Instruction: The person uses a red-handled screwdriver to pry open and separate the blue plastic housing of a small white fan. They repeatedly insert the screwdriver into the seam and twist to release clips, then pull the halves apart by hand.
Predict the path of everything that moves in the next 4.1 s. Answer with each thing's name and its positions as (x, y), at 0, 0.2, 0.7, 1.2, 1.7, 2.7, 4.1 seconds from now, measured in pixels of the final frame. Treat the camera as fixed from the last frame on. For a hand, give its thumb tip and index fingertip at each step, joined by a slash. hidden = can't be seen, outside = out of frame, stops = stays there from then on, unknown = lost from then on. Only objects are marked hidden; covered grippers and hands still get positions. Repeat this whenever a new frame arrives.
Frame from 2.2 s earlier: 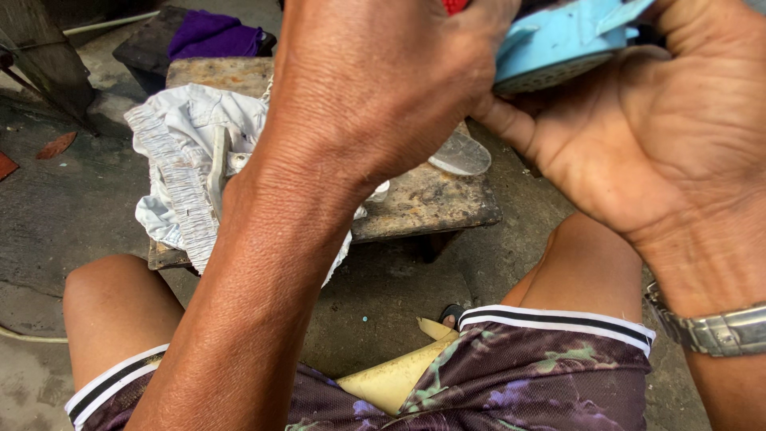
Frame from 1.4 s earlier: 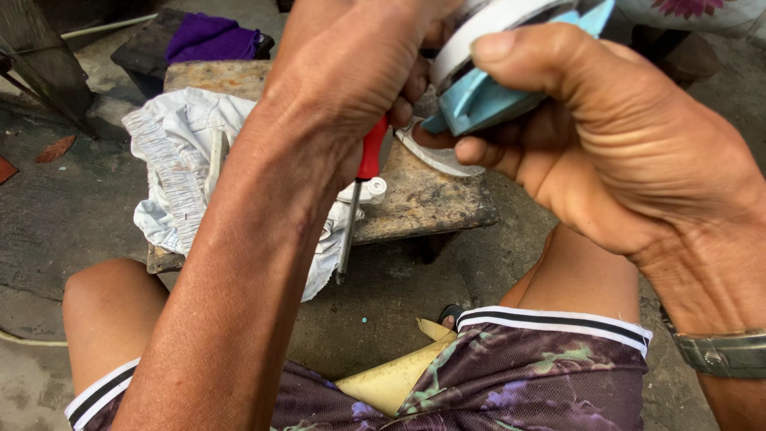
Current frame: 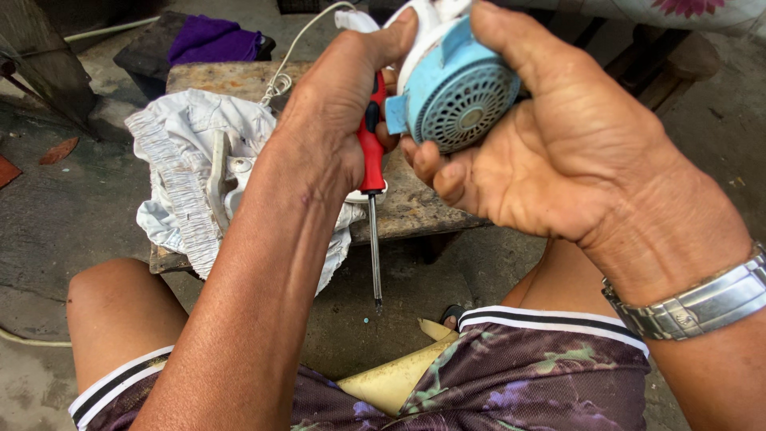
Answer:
red-handled screwdriver: (372, 162) (371, 165) (383, 174) (390, 163) (401, 132) (395, 142) (523, 90)
blue and white fan motor housing: (455, 81) (456, 84) (454, 97) (461, 91) (491, 63) (546, 64) (610, 90)
left hand: (411, 11)/(417, 60) (406, 22)/(417, 71) (403, 41)/(423, 78) (416, 17)/(448, 54) outside/(443, 35) (545, 38)/(487, 75) (622, 99)/(594, 58)
right hand: (490, 6)/(414, 78) (488, 18)/(412, 85) (490, 34)/(412, 104) (499, 29)/(427, 79) outside/(444, 57) outside/(498, 53) (630, 66)/(548, 57)

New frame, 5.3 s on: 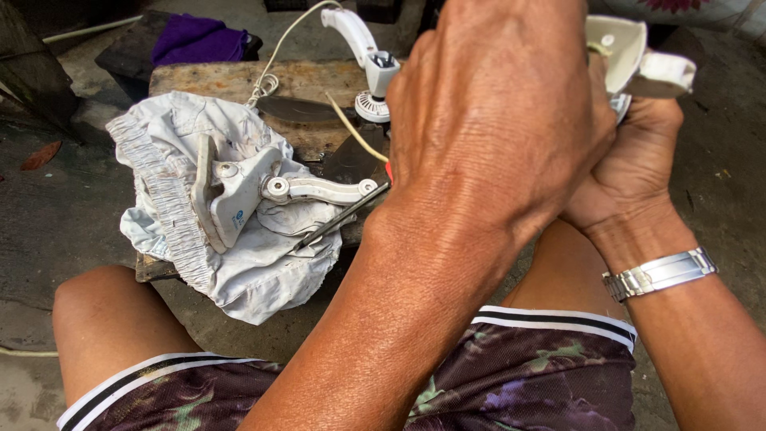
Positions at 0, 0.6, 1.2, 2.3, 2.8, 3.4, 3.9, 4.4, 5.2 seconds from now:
red-handled screwdriver: (388, 180) (338, 213) (308, 203) (487, 99) (477, 94) (486, 90) (497, 82) (485, 72) (488, 79)
blue and white fan motor housing: (616, 72) (532, 112) (543, 104) (545, 81) (536, 91) (548, 76) (561, 76) (549, 58) (559, 78)
left hand: (579, 59)/(555, 22) (497, 92)/(474, 83) (498, 91)/(486, 55) (529, 99)/(505, 42) (537, 83)/(504, 45) (534, 73)/(495, 42) (551, 68)/(502, 49) (533, 52)/(482, 49) (551, 61)/(499, 55)
right hand: (599, 84)/(577, 65) (532, 78)/(488, 92) (517, 112)/(477, 83) (535, 89)/(499, 53) (541, 72)/(499, 57) (582, 61)/(540, 71) (593, 84)/(572, 91) (582, 97)/(566, 84) (581, 32)/(515, 38)

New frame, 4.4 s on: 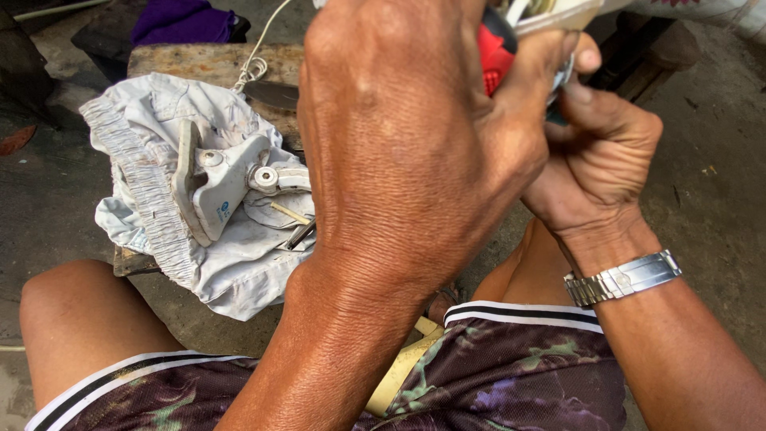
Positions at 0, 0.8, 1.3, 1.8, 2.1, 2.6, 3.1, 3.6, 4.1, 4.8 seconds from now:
red-handled screwdriver: (494, 54) (497, 62) (481, 66) (496, 54) (481, 67) (342, 82) (362, 220) (336, 49) (369, 200) (335, 44)
blue and white fan motor housing: (560, 42) (572, 64) (559, 62) (573, 55) (558, 66) (500, 55) (500, 45) (503, 56) (519, 38) (517, 43)
left hand: (548, 33)/(493, 27) (569, 43)/(511, 34) (555, 46)/(503, 27) (553, 31)/(493, 24) (535, 54)/(490, 35) (416, 21)/(391, 20) (394, 5)/(396, 48) outside/(413, 22) outside/(414, 11) outside/(402, 5)
right hand: (590, 87)/(573, 72) (596, 14)/(523, 20) (578, 22)/(530, 36) (629, 38)/(584, 39) (586, 1)/(493, 34) (563, 35)/outside (550, 83)/outside (498, 68)/outside (487, 83)/outside (565, 25)/outside

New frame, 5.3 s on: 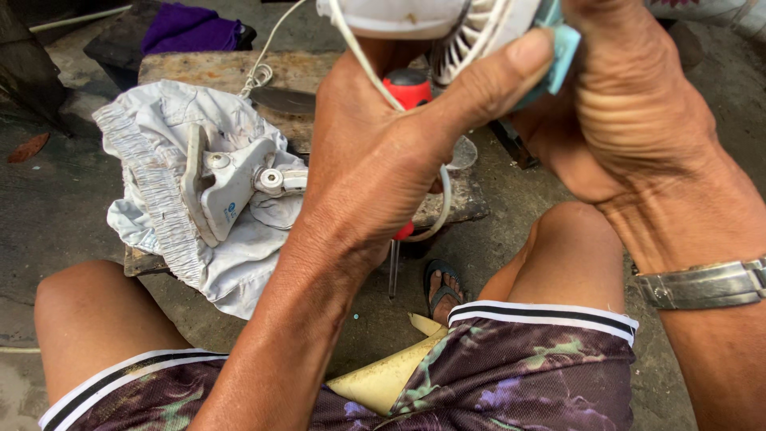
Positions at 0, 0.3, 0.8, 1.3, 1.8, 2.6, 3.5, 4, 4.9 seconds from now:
red-handled screwdriver: (403, 192) (421, 213) (423, 228) (415, 207) (401, 204) (367, 185) (420, 229) (424, 244) (400, 234)
blue and white fan motor housing: (491, 34) (491, 39) (462, 50) (452, 44) (431, 39) (427, 31) (454, 62) (456, 86) (454, 83)
left hand: (530, 66)/(488, 49) outside/(465, 60) (446, 1)/(445, 109) outside/(451, 87) outside/(417, 71) outside/(401, 46) (360, 77)/(421, 118) (375, 100)/(436, 116) (400, 60)/(427, 106)
right hand: outside outside outside/(453, 35) outside/(445, 0) outside (431, 64)/outside (438, 138)/(489, 19) (432, 162)/(469, 40) (462, 124)/(482, 67)

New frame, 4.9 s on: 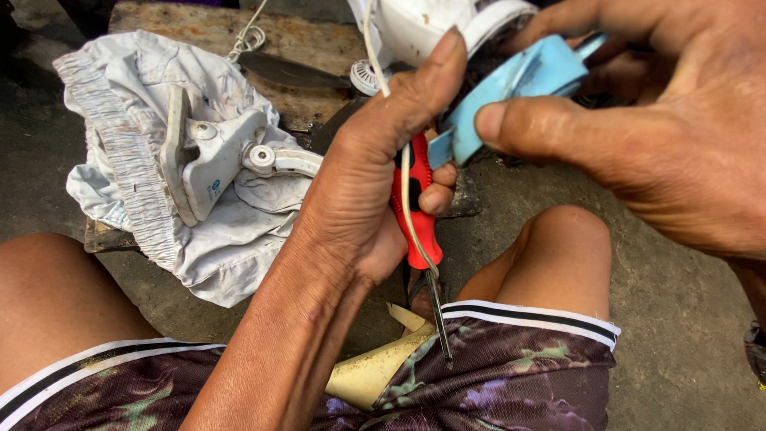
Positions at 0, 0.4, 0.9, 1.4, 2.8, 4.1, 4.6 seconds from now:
red-handled screwdriver: (419, 233) (427, 238) (431, 233) (418, 218) (428, 205) (339, 128) (349, 16)
blue and white fan motor housing: (497, 72) (495, 64) (509, 66) (503, 69) (515, 59) (542, 63) (546, 85)
left hand: (450, 38)/(459, 95) (424, 16)/(455, 85) (445, 30)/(478, 51) outside/(465, 82) outside/(481, 64) outside (266, 31)/(295, 78)
right hand: (498, 119)/(524, 58) (486, 119)/(518, 51) (486, 128)/(531, 49) (526, 60)/(537, 34) (516, 48)/(524, 16) (527, 78)/(578, 25) (520, 115)/(580, 57)

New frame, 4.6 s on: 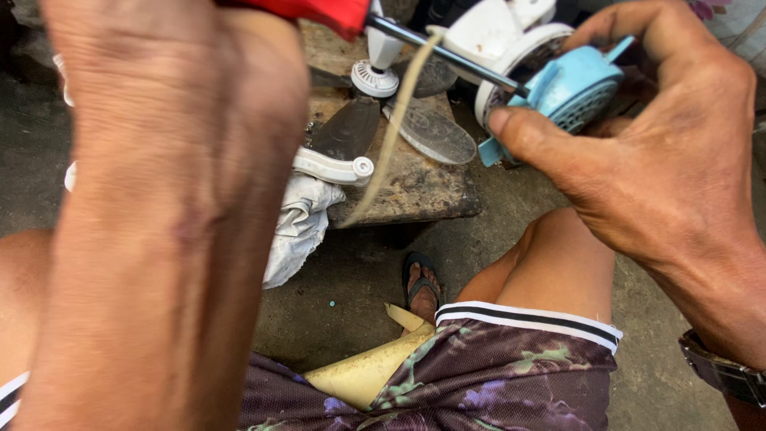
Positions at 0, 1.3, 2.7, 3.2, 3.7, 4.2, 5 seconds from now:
red-handled screwdriver: (347, 12) (310, 170) (212, 67) (178, 46) (255, 66) (214, 68) (286, 70)
blue and white fan motor housing: (545, 84) (471, 145) (416, 92) (435, 77) (504, 48) (512, 54) (528, 61)
left hand: (262, 26)/(293, 75) (391, 167)/(378, 131) (314, 51)/(310, 31) outside/(278, 19) (402, 49)/(382, 63) (311, 47)/(330, 49) (398, 64)/(394, 55)
right hand: (519, 115)/(579, 57) (449, 182)/(482, 120) (395, 134)/(436, 70) (386, 107)/(459, 40) (462, 91)/(513, 23) (485, 116)/(562, 28) (497, 126)/(592, 43)

